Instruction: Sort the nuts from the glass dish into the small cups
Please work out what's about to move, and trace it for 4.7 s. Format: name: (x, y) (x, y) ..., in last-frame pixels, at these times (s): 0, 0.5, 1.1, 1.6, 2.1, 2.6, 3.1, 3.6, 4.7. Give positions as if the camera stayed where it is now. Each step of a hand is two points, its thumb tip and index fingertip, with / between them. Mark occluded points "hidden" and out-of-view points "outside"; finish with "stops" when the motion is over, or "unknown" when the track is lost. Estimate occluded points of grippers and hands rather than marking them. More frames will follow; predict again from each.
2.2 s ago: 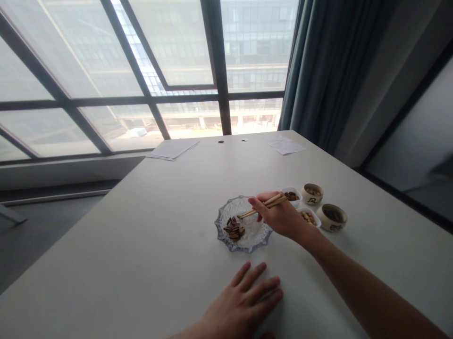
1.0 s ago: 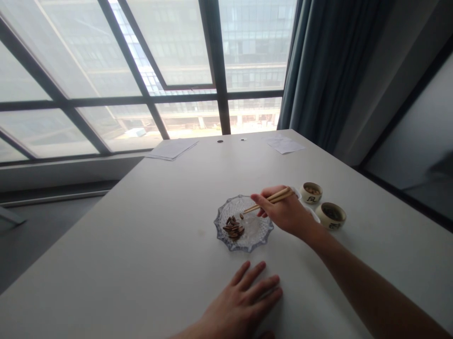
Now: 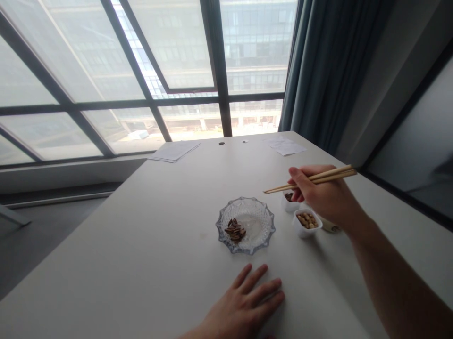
pair of wooden chopsticks: (310, 181) (321, 177) (265, 217) (266, 215) (332, 171) (298, 191) (264, 217) (269, 212) (287, 198)
dark sunflower seed: hidden hidden hidden (242, 235) (294, 188) hidden hidden hidden hidden
right hand: (286, 170)/(289, 189) (300, 167)/(309, 186) (250, 211)/(263, 229) (251, 204)/(263, 224) (312, 160)/(315, 177) (273, 185)/(277, 198) (246, 212)/(263, 228) (249, 207)/(263, 225) (262, 191)/(268, 207)

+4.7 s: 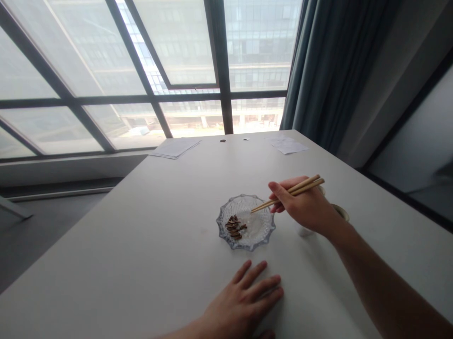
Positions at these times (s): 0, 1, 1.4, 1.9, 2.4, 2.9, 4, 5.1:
pair of wooden chopsticks: (287, 195) (334, 169) (327, 170) (267, 210) (266, 211) (329, 169) (258, 213) (331, 170)
dark sunflower seed: hidden (246, 228) (246, 228) (246, 228) (243, 230) (281, 186) hidden hidden
right hand: (263, 188)/(268, 204) (307, 159)/(312, 172) (299, 162)/(302, 174) (250, 203)/(265, 219) (249, 204)/(261, 221) (304, 161)/(307, 174) (242, 208)/(253, 225) (303, 162)/(309, 174)

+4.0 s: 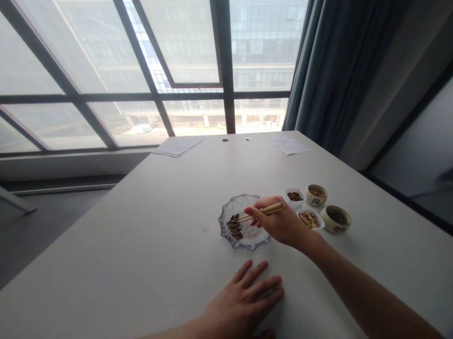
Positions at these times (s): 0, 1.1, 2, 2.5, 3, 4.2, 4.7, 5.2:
pair of wooden chopsticks: (260, 213) (336, 171) (262, 211) (345, 169) (341, 172) (268, 203) (342, 172) (293, 193)
dark sunflower seed: hidden hidden (234, 221) (291, 184) hidden hidden hidden hidden
right hand: (244, 208)/(255, 224) (308, 163)/(313, 175) (246, 200)/(251, 216) (316, 158)/(316, 172) (316, 166)/(321, 175) (254, 196)/(262, 212) (317, 164)/(322, 175) (272, 188)/(277, 201)

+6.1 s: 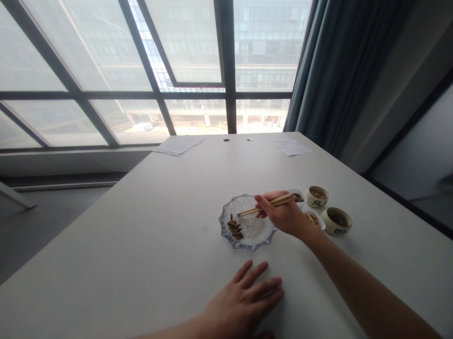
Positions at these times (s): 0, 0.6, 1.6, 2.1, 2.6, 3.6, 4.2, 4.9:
pair of wooden chopsticks: (267, 205) (347, 174) (275, 201) (262, 210) (261, 211) (274, 203) (443, 216) outside
dark sunflower seed: (239, 216) (305, 191) hidden hidden hidden hidden hidden hidden
dark sunflower seed: hidden hidden hidden hidden hidden (239, 214) (343, 205) hidden
right hand: (254, 195)/(258, 211) (323, 165)/(326, 177) (256, 198)/(263, 211) (245, 209)/(248, 217) (245, 206)/(251, 219) (257, 195)/(261, 208) (408, 194)/(403, 205) (425, 207)/(426, 217)

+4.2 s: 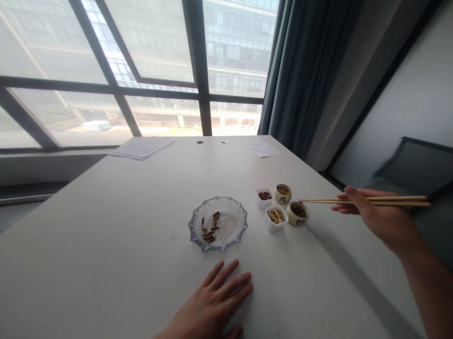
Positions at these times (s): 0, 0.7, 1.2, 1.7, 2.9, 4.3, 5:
pair of wooden chopsticks: (362, 202) (379, 211) (253, 204) (234, 201) (294, 169) (263, 182) (259, 187)
dark sunflower seed: hidden hidden hidden (209, 217) (259, 187) hidden hidden
dark sunflower seed: hidden hidden hidden hidden (209, 216) (227, 196) hidden
left hand: (229, 326)/(256, 289) (228, 325)/(256, 288) (233, 332)/(255, 291) (238, 326)/(253, 293) (241, 336)/(254, 291) stops
right hand: (342, 187)/(340, 196) (352, 196)/(354, 204) (238, 201)/(241, 212) (218, 197)/(225, 210) (274, 163)/(278, 173) (245, 174)/(250, 186) (239, 184)/(246, 194)

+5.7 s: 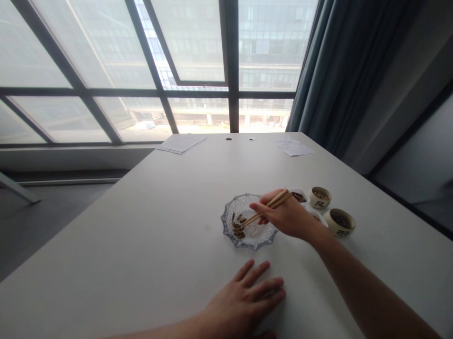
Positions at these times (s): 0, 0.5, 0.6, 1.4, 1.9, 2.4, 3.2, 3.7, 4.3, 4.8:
pair of wooden chopsticks: (265, 210) (267, 209) (264, 213) (266, 215) (341, 170) (329, 174) (269, 212) (348, 168) (339, 171) (266, 218)
dark sunflower seed: hidden hidden hidden (243, 235) (292, 186) (294, 192) hidden hidden hidden hidden
dark sunflower seed: hidden hidden hidden hidden (246, 230) (246, 230) (247, 231) (295, 184) hidden hidden
right hand: (249, 205)/(266, 220) (249, 206)/(262, 220) (247, 209)/(260, 223) (247, 207)/(264, 225) (317, 161)/(320, 175) (307, 166)/(312, 177) (250, 205)/(266, 222) (323, 158)/(324, 171) (311, 164)/(318, 174) (247, 213)/(262, 229)

